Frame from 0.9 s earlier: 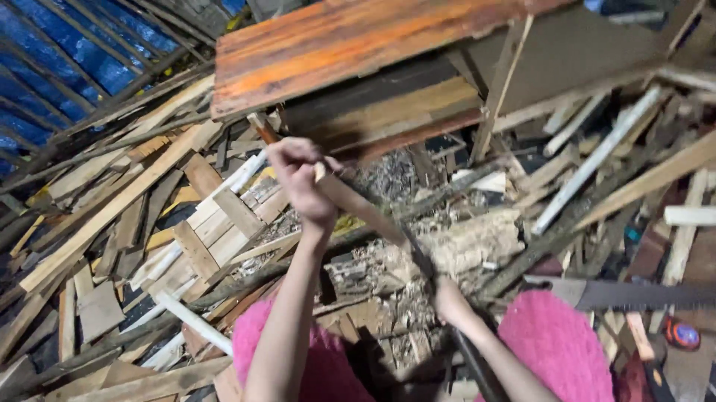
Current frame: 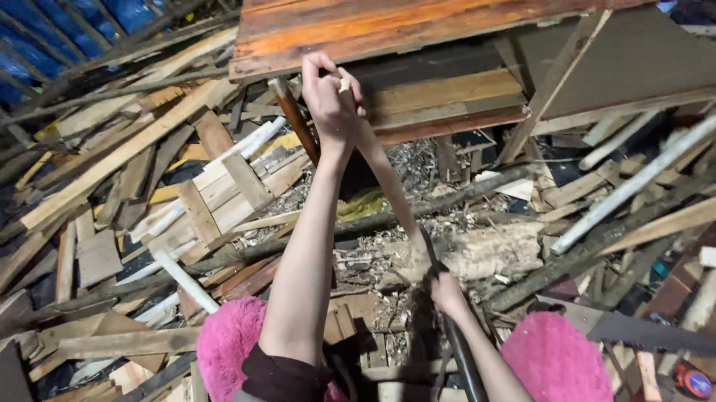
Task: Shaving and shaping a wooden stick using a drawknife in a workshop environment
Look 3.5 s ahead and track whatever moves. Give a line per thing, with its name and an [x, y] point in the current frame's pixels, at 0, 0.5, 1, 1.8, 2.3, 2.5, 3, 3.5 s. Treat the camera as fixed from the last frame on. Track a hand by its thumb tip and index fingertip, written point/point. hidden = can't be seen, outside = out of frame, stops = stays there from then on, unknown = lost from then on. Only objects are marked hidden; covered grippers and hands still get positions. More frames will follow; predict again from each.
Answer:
long black-handled knife: [450, 310] [443, 311] [442, 304] [434, 317] [436, 321] [434, 314] [429, 315] [445, 325]
left hand: [328, 81]/[335, 70] [328, 80]/[333, 66] [341, 82]/[349, 79] [351, 66]/[367, 88] [316, 61]/[341, 86] [317, 64]/[350, 86] [347, 87]/[343, 107] [368, 133]/[366, 128]
right hand: [435, 283]/[430, 288] [429, 282]/[428, 293] [427, 281]/[425, 291] [413, 276]/[410, 288] [408, 274]/[405, 286] [410, 267]/[405, 275] [406, 275]/[404, 280] [425, 288]/[429, 291]

